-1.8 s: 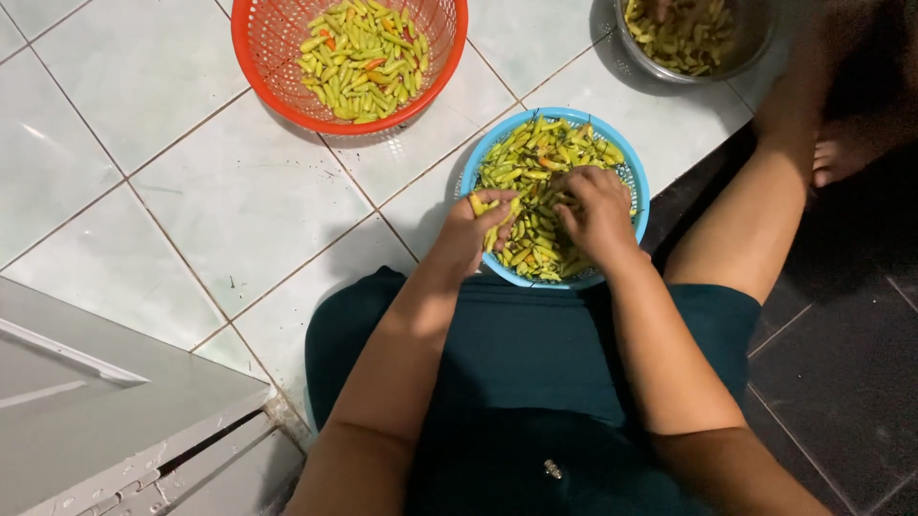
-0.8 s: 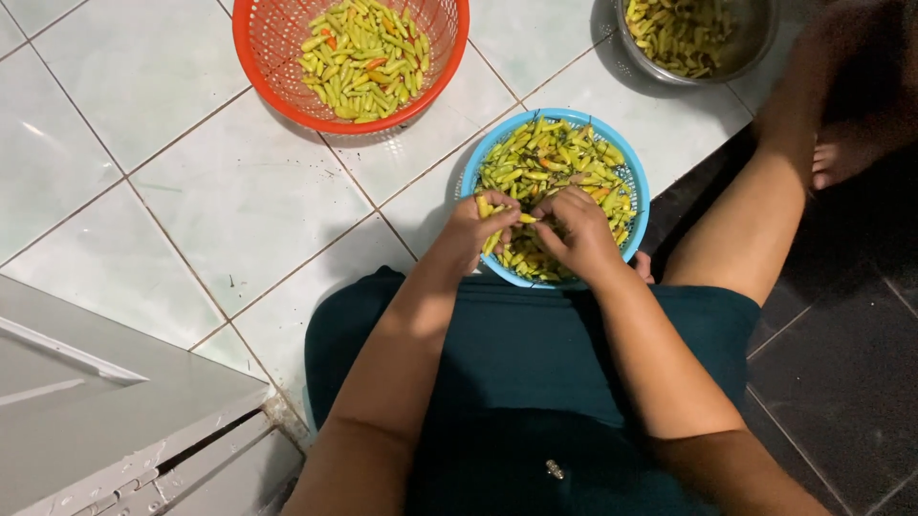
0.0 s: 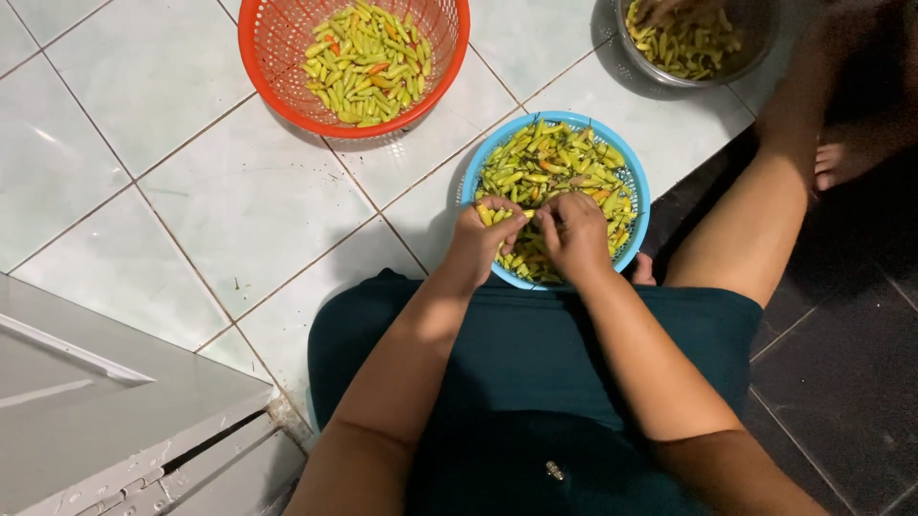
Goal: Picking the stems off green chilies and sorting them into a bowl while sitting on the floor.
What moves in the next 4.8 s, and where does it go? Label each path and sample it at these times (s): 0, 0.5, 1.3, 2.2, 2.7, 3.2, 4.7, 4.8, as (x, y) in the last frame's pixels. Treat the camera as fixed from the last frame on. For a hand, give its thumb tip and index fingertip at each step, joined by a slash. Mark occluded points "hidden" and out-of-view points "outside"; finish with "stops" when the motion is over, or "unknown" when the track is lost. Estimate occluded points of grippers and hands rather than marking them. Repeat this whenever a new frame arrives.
handful of green chilies: (493, 221) (492, 231) (467, 217) hidden hidden hidden hidden hidden
small bunch of green chilies: hidden hidden hidden hidden (513, 221) (514, 219) (490, 217) (493, 221)
left hand: (524, 214)/(519, 212) (516, 210)/(514, 212) (471, 182)/(476, 193) (473, 194)/(476, 188) (522, 232)/(518, 221) (518, 224)/(517, 226) (502, 218)/(501, 216) (499, 215)/(498, 222)
right hand: (540, 209)/(546, 215) (535, 215)/(541, 217) (560, 204)/(568, 209) (518, 213)/(526, 202) (525, 225)/(529, 221) (523, 208)/(535, 216) (503, 210)/(508, 206) (503, 210)/(510, 208)

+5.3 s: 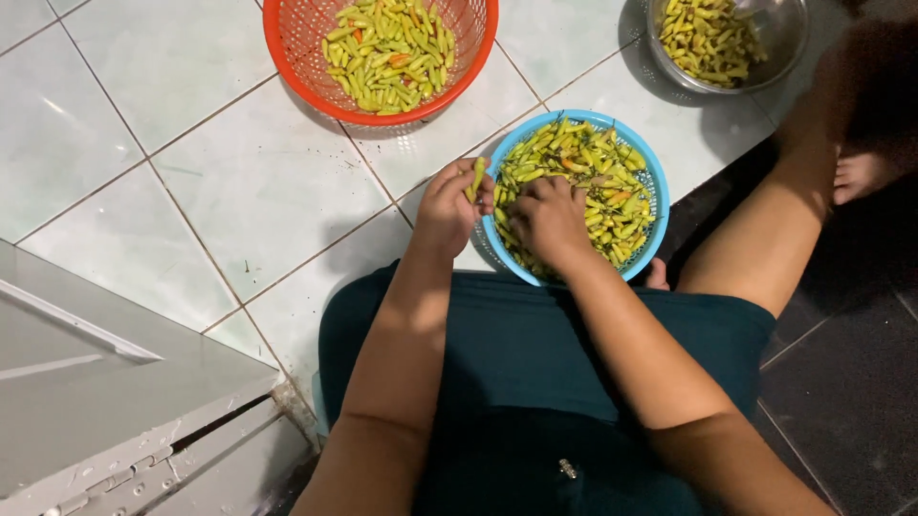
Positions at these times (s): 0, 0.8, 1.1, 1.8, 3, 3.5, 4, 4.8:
small bunch of green chilies: (475, 181) (467, 189) (504, 202) (511, 212) (467, 181) (460, 172) (440, 164) (509, 225)
left hand: (474, 170)/(487, 162) (454, 160)/(478, 169) (529, 204)/(524, 196) (532, 215)/(530, 214) (412, 153)/(476, 157) (396, 153)/(464, 142) (374, 151)/(437, 131) (533, 215)/(528, 196)
right hand: (515, 223)/(518, 214) (526, 210)/(531, 202) (526, 211)/(537, 206) (537, 198)/(546, 200) unknown

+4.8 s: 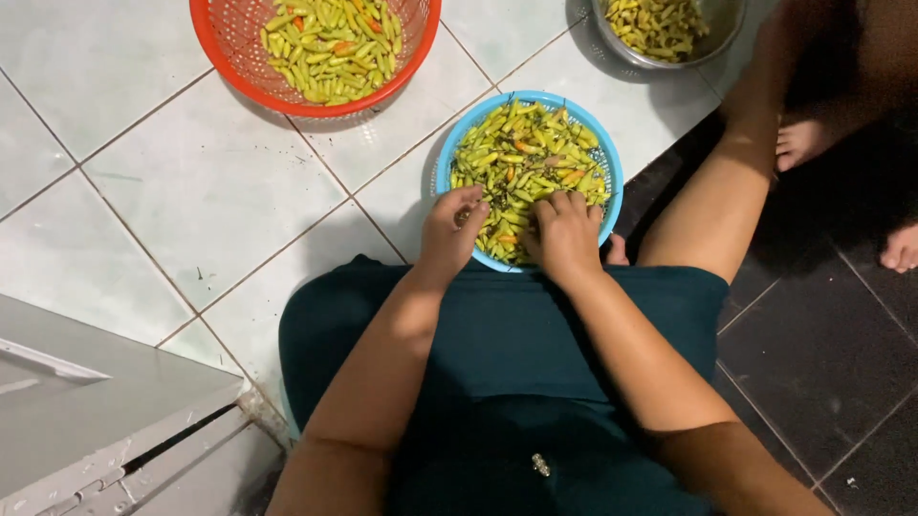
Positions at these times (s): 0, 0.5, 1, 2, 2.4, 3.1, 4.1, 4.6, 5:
small bunch of green chilies: (465, 215) hidden hidden (440, 190) (465, 216) (497, 215) (459, 216) (417, 202) (394, 198)
dry brown leaf: hidden hidden hidden hidden hidden hidden (562, 172) (537, 169) (457, 206)
left hand: (487, 204)/(483, 184) (502, 228)/(509, 208) (513, 214)/(514, 200) (438, 190)/(454, 169) (474, 191)/(482, 187) (508, 211)/(507, 208) (459, 190)/(461, 188) (410, 172)/(411, 172) (377, 169)/(378, 168)
right hand: (526, 237)/(539, 221) (518, 223)/(530, 212) (526, 214)/(534, 211) (522, 230)/(538, 212) (539, 224)/(543, 216) (532, 217)/(541, 225) (581, 173)/(583, 173) (560, 170)/(563, 169) (520, 179)/(519, 169)

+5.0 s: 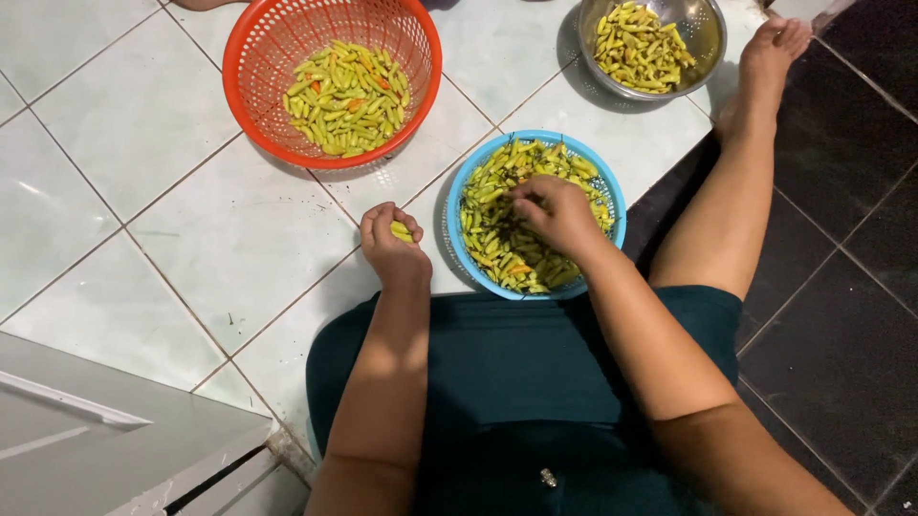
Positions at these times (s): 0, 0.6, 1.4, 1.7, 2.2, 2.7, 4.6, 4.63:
small bunch of green chilies: (402, 231) (470, 239) (484, 236) (489, 239) (486, 248) (490, 256) (464, 234) (463, 234)
dry brown leaf: (461, 235) (346, 297) stops
left hand: (385, 205)/(386, 204) (477, 215)/(481, 214) (499, 224)/(503, 217) (513, 231)/(514, 222) (490, 226)/(492, 224) (499, 231)/(499, 228) (457, 225)/(462, 211) (456, 222)/(461, 210)
right hand: (518, 205)/(516, 196) (553, 220)/(561, 213) (537, 226)/(539, 229) (535, 228)/(542, 237) (549, 231)/(553, 217) (541, 236)/(543, 226) (776, 25)/(791, 18) (776, 25)/(790, 16)

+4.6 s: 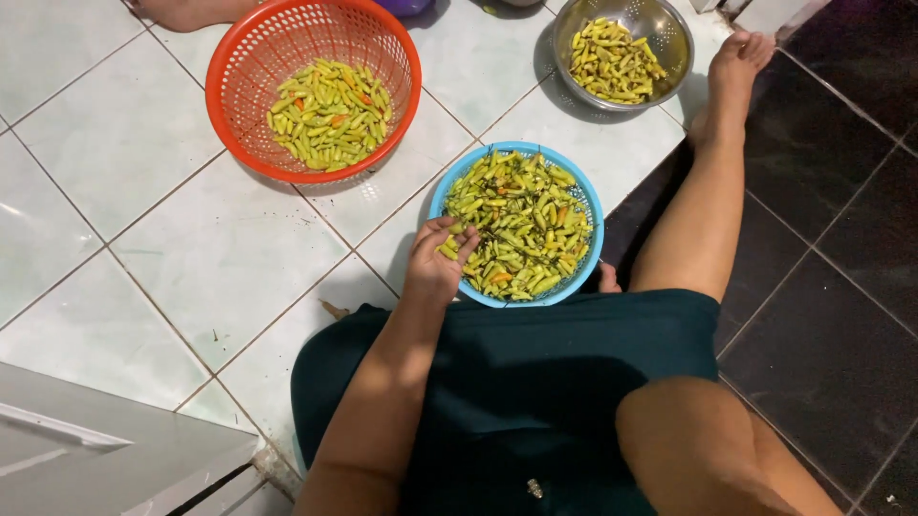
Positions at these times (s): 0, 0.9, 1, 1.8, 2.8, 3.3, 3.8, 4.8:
small bunch of green chilies: (450, 245) (445, 243) (448, 243) (487, 278) (484, 271) (493, 278) (488, 286) (484, 276)
left hand: (443, 234)/(448, 221) (416, 226)/(442, 214) (412, 223)/(445, 213) (503, 258)/(505, 256) (481, 251)/(484, 248) (498, 252)/(506, 244) (498, 251)/(499, 252) (490, 244)/(492, 246)
right hand: (747, 33)/(760, 25) (573, 213)/(575, 183) (498, 286)/(501, 263) (517, 268)/(521, 273) (533, 236)/(541, 226) (512, 253)/(521, 245) (512, 241)/(527, 250) (505, 253)/(506, 244)

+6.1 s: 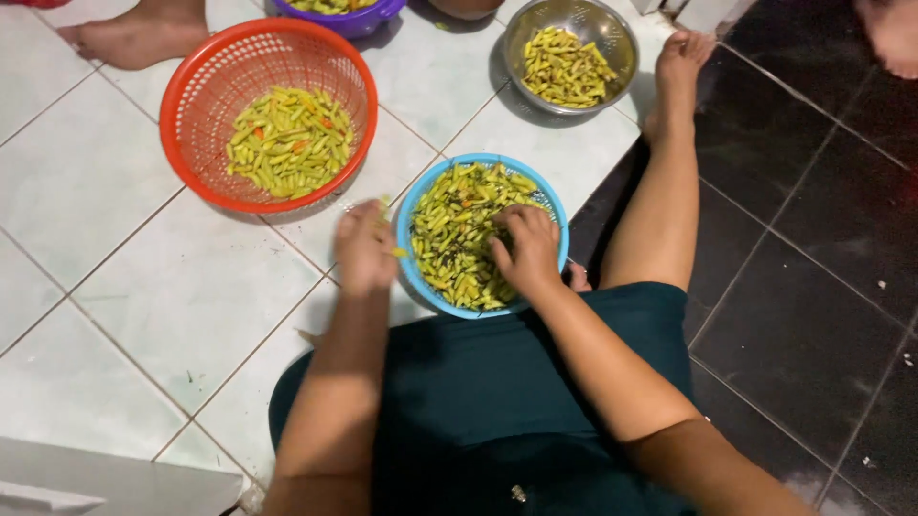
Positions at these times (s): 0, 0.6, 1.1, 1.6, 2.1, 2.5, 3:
red plastic colander: (268, 115) (256, 106) (282, 161) stops
blue colander of chilies: (482, 235) (482, 235) (482, 235) (472, 213) (482, 221) (487, 232) (480, 230)
left hand: (369, 199)/(362, 207) (342, 175)/(315, 178) (394, 236)/(362, 214) (412, 260)/(401, 237) (420, 273)/(417, 256) (434, 287)/(423, 267) (465, 321)/(451, 323)
right hand: (490, 242)/(495, 222) (541, 232)/(544, 222) (558, 256)/(575, 223) (551, 233)/(554, 206) (562, 241)/(562, 215) (547, 252)/(556, 219) (478, 265)/(482, 253)

